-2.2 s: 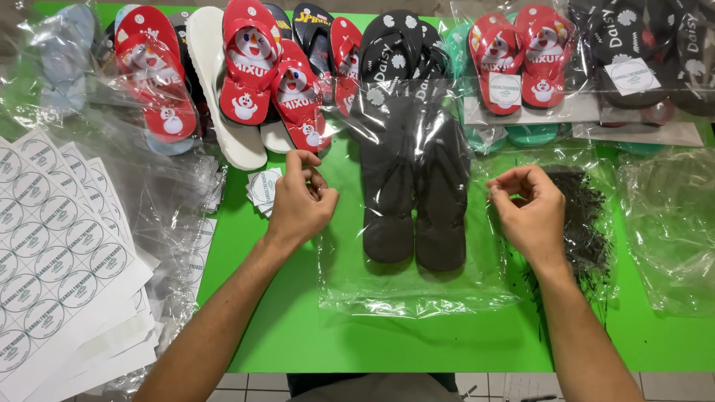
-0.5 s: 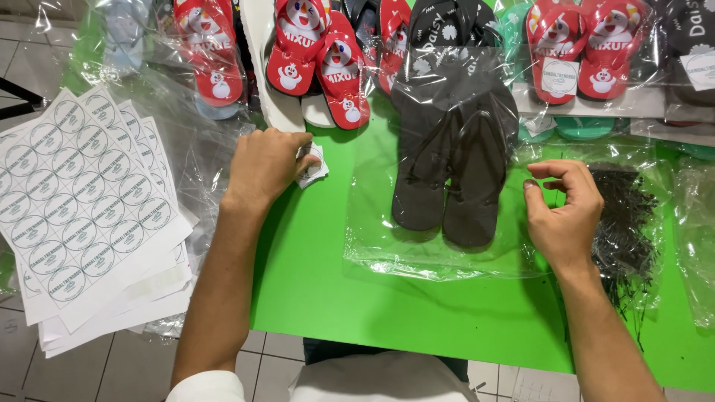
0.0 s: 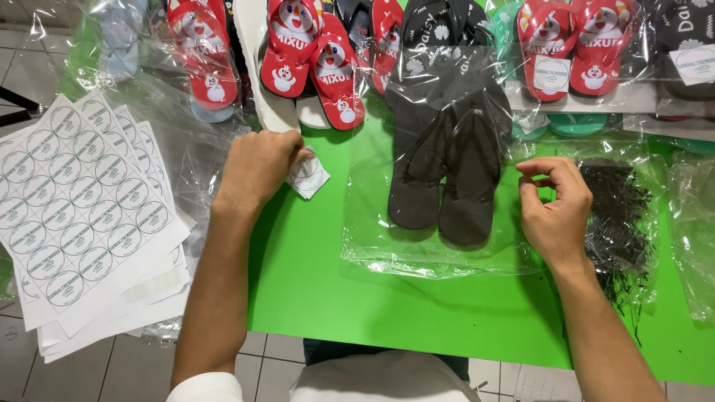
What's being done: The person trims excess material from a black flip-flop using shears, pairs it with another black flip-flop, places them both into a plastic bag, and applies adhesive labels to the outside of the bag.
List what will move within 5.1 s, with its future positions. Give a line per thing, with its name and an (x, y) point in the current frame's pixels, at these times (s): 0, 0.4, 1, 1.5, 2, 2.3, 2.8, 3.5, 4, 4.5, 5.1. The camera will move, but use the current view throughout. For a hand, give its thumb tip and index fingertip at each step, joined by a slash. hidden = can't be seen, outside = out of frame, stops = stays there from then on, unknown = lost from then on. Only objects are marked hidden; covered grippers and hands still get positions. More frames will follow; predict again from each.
white square label with round logo: (304, 170) (318, 143) (423, 199) (457, 213) (488, 195) (560, 178) (534, 198) stops
left hand: (310, 153)/(290, 151) (320, 140)/(305, 148) (413, 199)/(415, 195) (428, 233)/(435, 231) (411, 272)/(403, 249) (408, 269)/(387, 248) (394, 268)/(385, 251) (383, 283)/(392, 259) (357, 255)/(347, 248) (360, 257)/(355, 257) (359, 262)/(356, 263)
right hand: (529, 178)/(520, 170) (526, 179)/(521, 170) (461, 225)/(463, 214) (474, 210)/(478, 206) (510, 184)/(510, 178) (587, 172)/(576, 163) (536, 185)/(538, 172) (449, 300)/(458, 280) (446, 298)/(442, 283) (443, 290)/(451, 286) (446, 295)/(451, 288)

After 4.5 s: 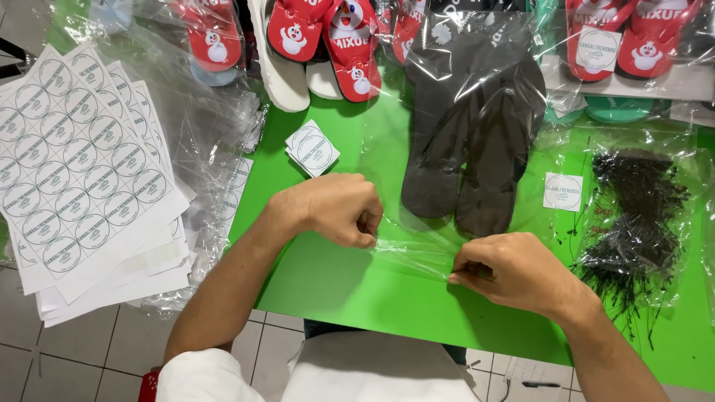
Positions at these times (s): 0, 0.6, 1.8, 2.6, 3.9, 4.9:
clear plastic bag with black flip-flops: (469, 147) (467, 148) (466, 151) (466, 155) (457, 159) (457, 161)
left hand: (368, 241)/(363, 240) (369, 247)/(365, 248) (384, 253)/(378, 252) (390, 255)/(374, 251) (402, 269)/(399, 243) (403, 251)/(399, 240)
right hand: (454, 279)/(462, 276) (456, 285)/(462, 278) (458, 284)/(461, 281) (464, 281)/(470, 279) (468, 270)/(466, 255) (474, 268)/(476, 269)

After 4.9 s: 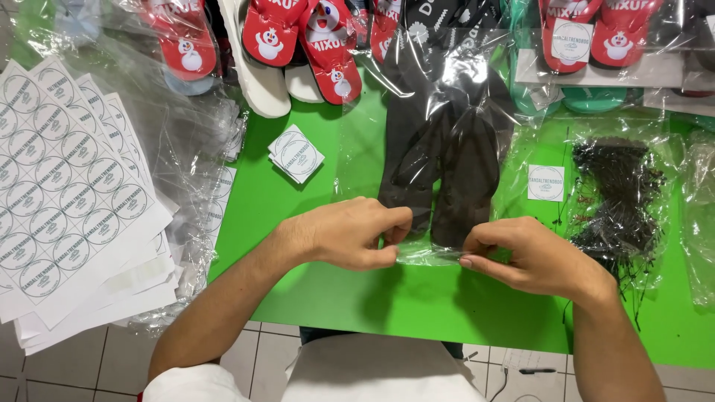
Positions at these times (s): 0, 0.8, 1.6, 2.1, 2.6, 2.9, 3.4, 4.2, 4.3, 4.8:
clear plastic bag with black flip-flops: (441, 160) (442, 160) (440, 161) (443, 169) stops
white square label with round logo: (545, 182) (545, 182) (545, 182) (545, 182) (545, 183) (544, 183) (548, 191) (572, 171) (552, 177) (452, 268)
left hand: (393, 253)/(389, 242) (410, 242)/(392, 242) (360, 267)/(357, 252) (349, 301)/(348, 280) (375, 284)/(349, 279) (378, 280)/(369, 287) (382, 290)/(376, 260) (374, 262)/(391, 258) (373, 261)/(395, 260) (380, 253)/(405, 257)
right hand: (464, 265)/(467, 265) (464, 263)/(468, 261) (481, 269)/(487, 262) (523, 307)/(530, 294) (563, 173)/(563, 169) (540, 194)/(547, 162) (532, 198)/(547, 176) (569, 169)/(583, 153) (548, 180)/(567, 154) (468, 273)/(462, 267)

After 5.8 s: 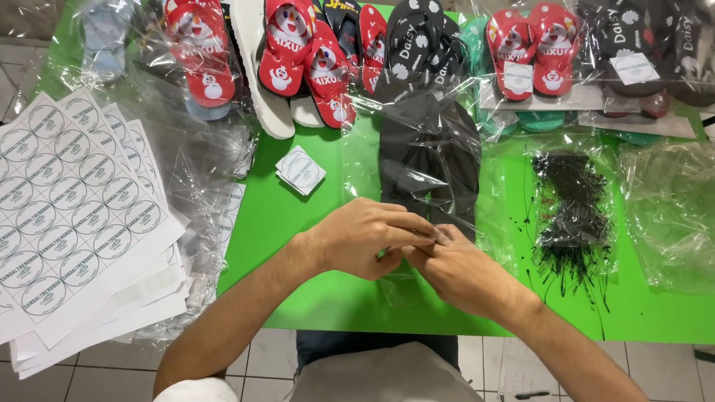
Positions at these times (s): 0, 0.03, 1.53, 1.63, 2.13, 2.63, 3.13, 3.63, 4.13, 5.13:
thin black tag string: hidden hidden (550, 323) (550, 323) (550, 323) (550, 323) (553, 312) (532, 276) (516, 273) (519, 248)
left hand: (398, 248)/(431, 243) (398, 247)/(432, 242) (413, 262)/(428, 253) (417, 259)/(431, 251) (404, 300)/(390, 274) (366, 298)/(362, 284) (349, 292)/(350, 285) stops
right hand: (420, 266)/(411, 255) (420, 263)/(412, 253) (547, 216)/(534, 218) (513, 188)/(501, 177) (516, 253)/(529, 249) (529, 295)/(532, 285) (548, 303)/(556, 288) (533, 281)/(547, 271) (534, 295)/(533, 276) (508, 304)/(503, 286)

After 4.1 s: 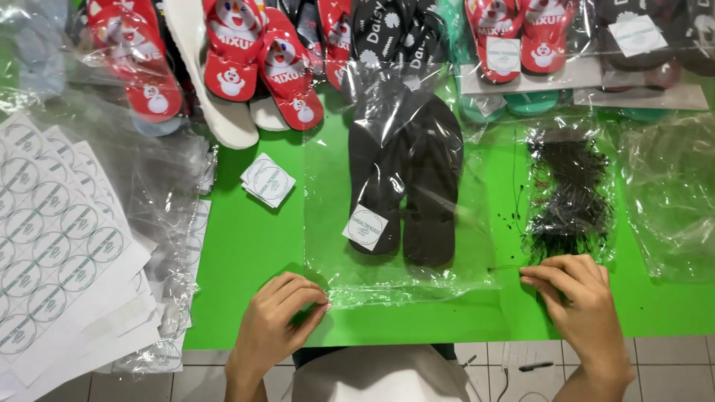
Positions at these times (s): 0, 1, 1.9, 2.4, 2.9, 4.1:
clear plastic bag with black flip-flops: (403, 181) (406, 189) (403, 180) (405, 186) (407, 199) (411, 205)
white square label with round logo: (364, 227) (364, 227) (363, 230) (366, 230) (367, 248) (373, 253)
thin black tag string: (508, 268) (509, 244) stops
left hand: (328, 306)/(326, 302) (325, 305)/(320, 301) (308, 289)/(309, 286) (316, 292)/(319, 290) (310, 305)/(308, 298) (402, 346)/(379, 282)
right hand: (528, 291)/(526, 271) (499, 305)/(492, 287) (499, 284)/(500, 275) (500, 285)/(499, 284) (504, 297)/(505, 296) (430, 338)/(430, 288)

